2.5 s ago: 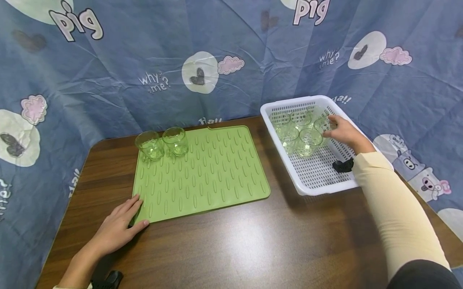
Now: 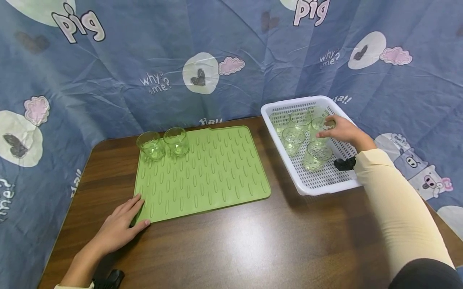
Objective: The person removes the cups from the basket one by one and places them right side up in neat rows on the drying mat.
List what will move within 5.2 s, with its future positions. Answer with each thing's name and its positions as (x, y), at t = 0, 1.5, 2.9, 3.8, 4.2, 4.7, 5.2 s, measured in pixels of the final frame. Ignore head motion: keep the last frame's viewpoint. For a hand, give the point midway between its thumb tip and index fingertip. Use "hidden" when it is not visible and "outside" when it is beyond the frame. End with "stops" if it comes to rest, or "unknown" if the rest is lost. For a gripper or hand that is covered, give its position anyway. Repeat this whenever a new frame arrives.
clear green glass cup: (320, 127) (278, 109) (222, 127) (207, 133) (207, 137) stops
right hand: (313, 127) (268, 105) (214, 120) (199, 127) (198, 130) unknown

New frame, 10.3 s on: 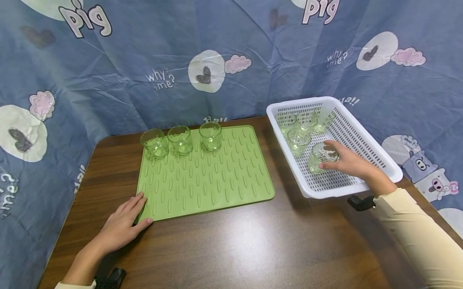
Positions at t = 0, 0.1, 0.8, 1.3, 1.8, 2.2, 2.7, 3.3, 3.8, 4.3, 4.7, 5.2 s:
clear green glass cup: (323, 158) (323, 158) (324, 153) (333, 139) (333, 133) (321, 126) (286, 126) (260, 116) (249, 115) (245, 122) (240, 129) (238, 132)
right hand: (313, 153) (312, 154) (313, 150) (322, 137) (325, 128) (309, 124) (274, 124) (250, 112) (239, 110) (235, 116) (232, 123) (229, 126)

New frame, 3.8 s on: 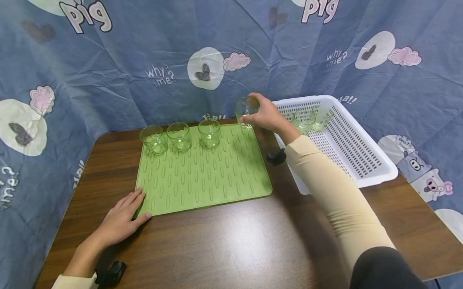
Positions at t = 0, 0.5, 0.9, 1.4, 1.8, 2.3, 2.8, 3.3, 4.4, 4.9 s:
clear green glass cup: (247, 112) (243, 119) (239, 127) (236, 130) stops
right hand: (238, 108) (234, 114) (231, 120) (228, 123) (226, 124) (226, 124) (227, 121) (228, 105) (279, 99) (295, 113)

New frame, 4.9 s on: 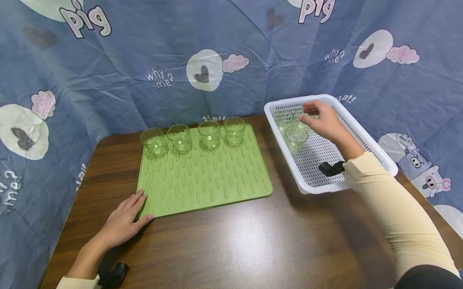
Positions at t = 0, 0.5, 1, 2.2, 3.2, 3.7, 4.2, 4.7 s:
clear green glass cup: (295, 139) (295, 139) (295, 139) (295, 137) (302, 126) (306, 111) (284, 116) (271, 124)
right hand: (294, 112) (295, 126) (292, 133) (284, 136) (295, 122) (297, 105) (274, 111) (260, 118)

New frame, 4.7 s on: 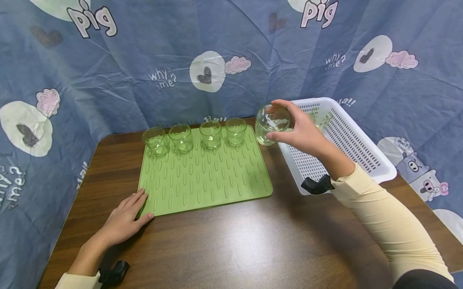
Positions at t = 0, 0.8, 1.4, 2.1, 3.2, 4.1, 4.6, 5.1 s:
clear green glass cup: (273, 124) (201, 151) (173, 165) (164, 168) (153, 176) stops
right hand: (262, 119) (191, 148) (162, 160) (155, 164) (142, 170) (143, 168) (143, 168) (148, 170)

